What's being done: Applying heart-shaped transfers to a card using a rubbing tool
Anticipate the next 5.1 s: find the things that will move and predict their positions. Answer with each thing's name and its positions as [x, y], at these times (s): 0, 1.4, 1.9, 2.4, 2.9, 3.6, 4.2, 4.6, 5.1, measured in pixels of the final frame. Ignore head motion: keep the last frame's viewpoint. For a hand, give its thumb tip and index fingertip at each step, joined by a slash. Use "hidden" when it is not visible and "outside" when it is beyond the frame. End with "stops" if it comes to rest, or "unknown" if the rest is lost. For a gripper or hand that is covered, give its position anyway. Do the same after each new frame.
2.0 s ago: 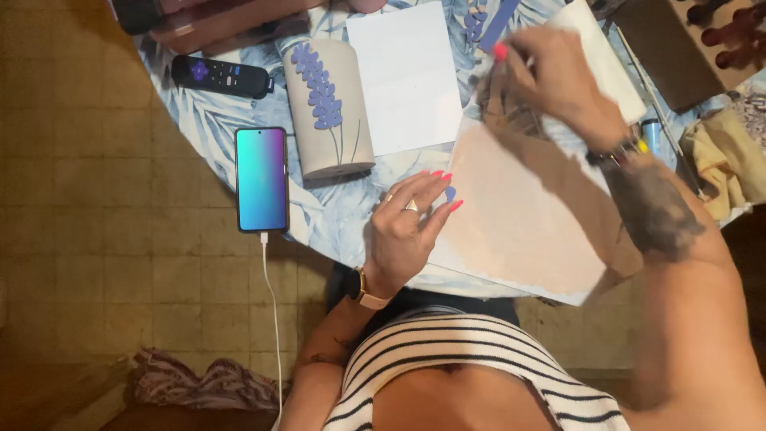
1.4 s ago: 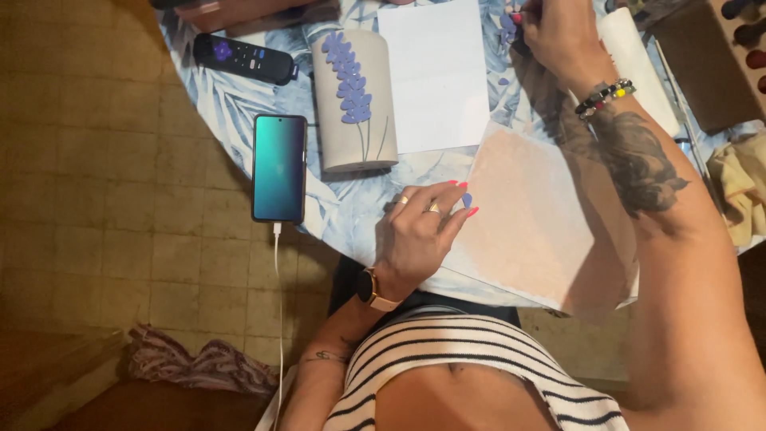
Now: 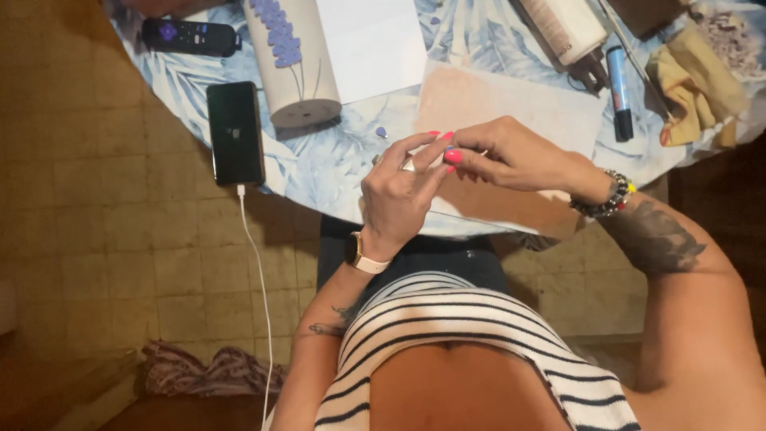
small blue petal piece: [451, 147] hidden [476, 174] [468, 182] hidden hidden [461, 178] hidden hidden
left hand: [449, 163]/[448, 139] [481, 246]/[476, 191] [474, 194]/[468, 152] [468, 189]/[468, 169] [470, 223]/[457, 183] [468, 224]/[454, 182] [455, 185]/[461, 168] [463, 196]/[460, 172] [466, 221]/[453, 185]
right hand: [447, 157]/[454, 171] [478, 173]/[491, 169] [482, 170]/[483, 189] [471, 181]/[473, 194] [500, 187]/[512, 186] [571, 150]/[575, 151] [464, 175]/[469, 193] [485, 184]/[490, 181] [426, 109]/[442, 119]

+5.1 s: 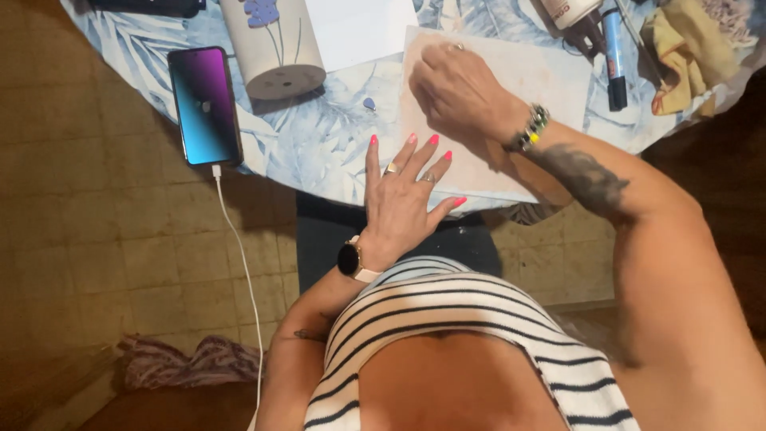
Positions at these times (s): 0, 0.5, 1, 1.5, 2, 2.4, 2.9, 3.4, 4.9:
left hand: [462, 198]/[448, 159] [463, 175]/[459, 136] [458, 169]/[459, 162] [465, 191]/[454, 154] [468, 203]/[450, 154] [465, 183]/[452, 137] [456, 158]/[461, 145] [460, 172]/[454, 145] [457, 198]/[445, 158]
right hand: [416, 76]/[433, 88] [520, 147]/[511, 139] [473, 155]/[478, 168] [514, 167]/[525, 155] [421, 92]/[435, 92] [541, 119]/[536, 120] [469, 148]/[474, 160] [487, 158]/[494, 157] [547, 127]/[549, 123]

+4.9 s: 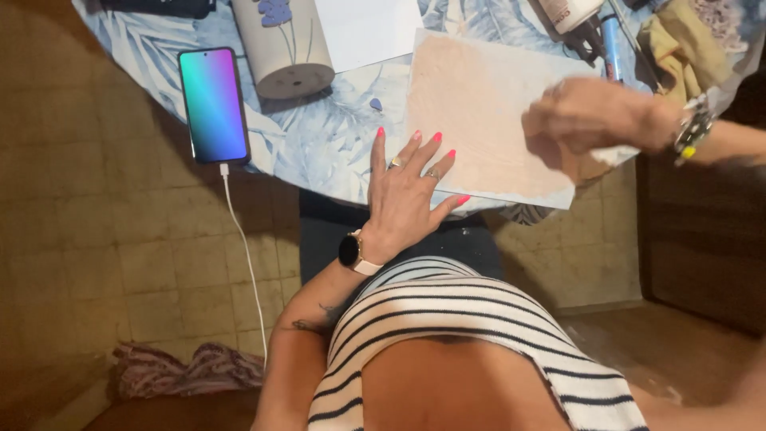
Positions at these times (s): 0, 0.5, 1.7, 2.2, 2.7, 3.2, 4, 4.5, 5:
left hand: [465, 196]/[453, 157] [465, 154]/[468, 132] [475, 199]/[457, 155] [471, 199]/[456, 150] [462, 169]/[475, 129] [471, 165]/[475, 134] [473, 194]/[463, 156] [475, 200]/[460, 156] [477, 204]/[461, 157]
right hand: [551, 128]/[553, 125] [475, 140]/[479, 152] [473, 153]/[480, 147] [548, 165]/[548, 160] [473, 149]/[477, 168] [475, 146]/[478, 167] [446, 90]/[460, 104] [481, 156]/[499, 156] [551, 170]/[548, 165]

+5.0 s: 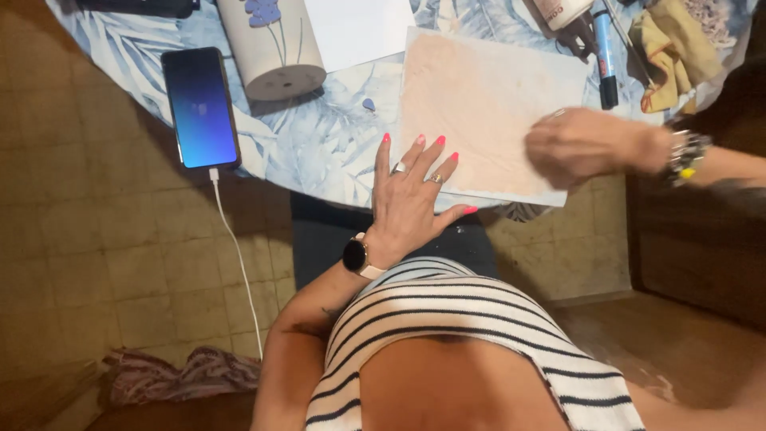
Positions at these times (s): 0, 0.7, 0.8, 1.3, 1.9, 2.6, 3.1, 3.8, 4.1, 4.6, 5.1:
left hand: [472, 207]/[456, 160] [472, 163]/[472, 145] [473, 161]/[469, 149] [477, 190]/[466, 150] [478, 208]/[463, 153] [479, 210]/[464, 155] [479, 215]/[464, 155] [481, 213]/[464, 155] [478, 215]/[465, 155] [481, 181]/[473, 141] [488, 184]/[483, 143]
right hand: [545, 170]/[542, 165] [483, 153]/[489, 165] [484, 148]/[487, 162] [498, 150]/[509, 145] [454, 118]/[463, 120] [460, 134]/[469, 130] [426, 77]/[445, 86] [417, 71]/[438, 80] [550, 157]/[553, 154] [492, 145]/[489, 162] [485, 143]/[485, 168]

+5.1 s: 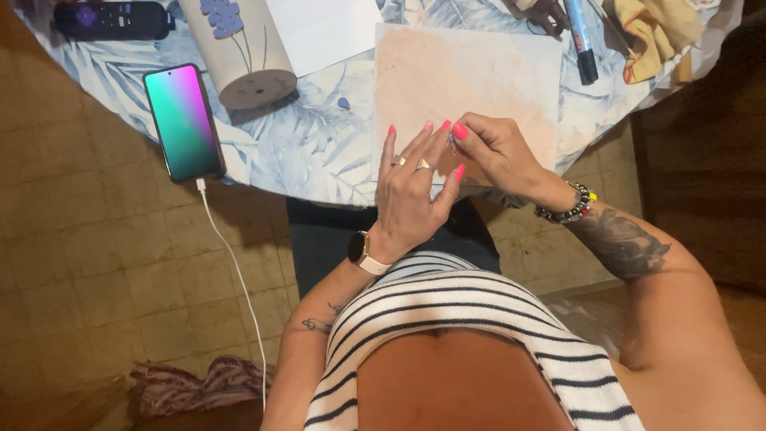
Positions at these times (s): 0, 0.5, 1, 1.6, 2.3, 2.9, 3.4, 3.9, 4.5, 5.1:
left hand: [462, 169]/[451, 128] [455, 191]/[441, 147] [461, 197]/[439, 147] [457, 170]/[451, 156] [449, 168]/[449, 157] [443, 179]/[436, 149] [444, 190]/[435, 148] [454, 164]/[442, 122] [449, 154]/[438, 132] [439, 169]/[419, 153]
right hand: [456, 129]/[459, 153] [454, 135]/[467, 132] [529, 128]/[525, 123] [444, 145]/[461, 151] [447, 135]/[460, 151] [504, 141]/[509, 137] [404, 83]/[426, 91] [453, 130]/[458, 147] [449, 136]/[457, 156] [451, 143]/[444, 145]

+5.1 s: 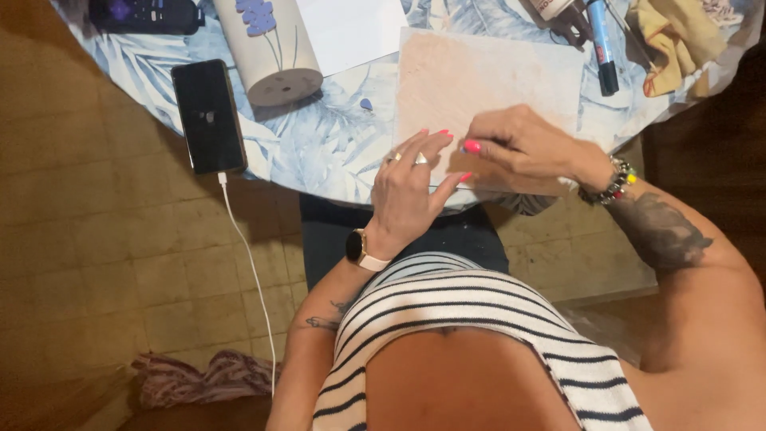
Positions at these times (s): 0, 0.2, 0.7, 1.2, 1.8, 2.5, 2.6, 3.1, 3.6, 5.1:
small blue petal piece: hidden hidden hidden hidden hidden [445, 155] [445, 155] [447, 149] [379, 82] [345, 20]
left hand: [462, 171]/[443, 155] [466, 189]/[460, 152] [468, 191]/[456, 154] [471, 177]/[455, 150] [454, 168]/[457, 155] [445, 168]/[453, 154] [445, 169]/[453, 155] [435, 172]/[441, 149] [373, 172]/[369, 146] [358, 134]/[358, 114]
right hand: [473, 146]/[465, 148] [452, 109]/[471, 108] [458, 123]/[473, 121] [475, 168]/[470, 161] [449, 154]/[452, 149] [458, 144]/[449, 148] [458, 144]/[449, 148] [454, 142]/[454, 131] [386, 87]/[377, 76] [356, 19]/outside

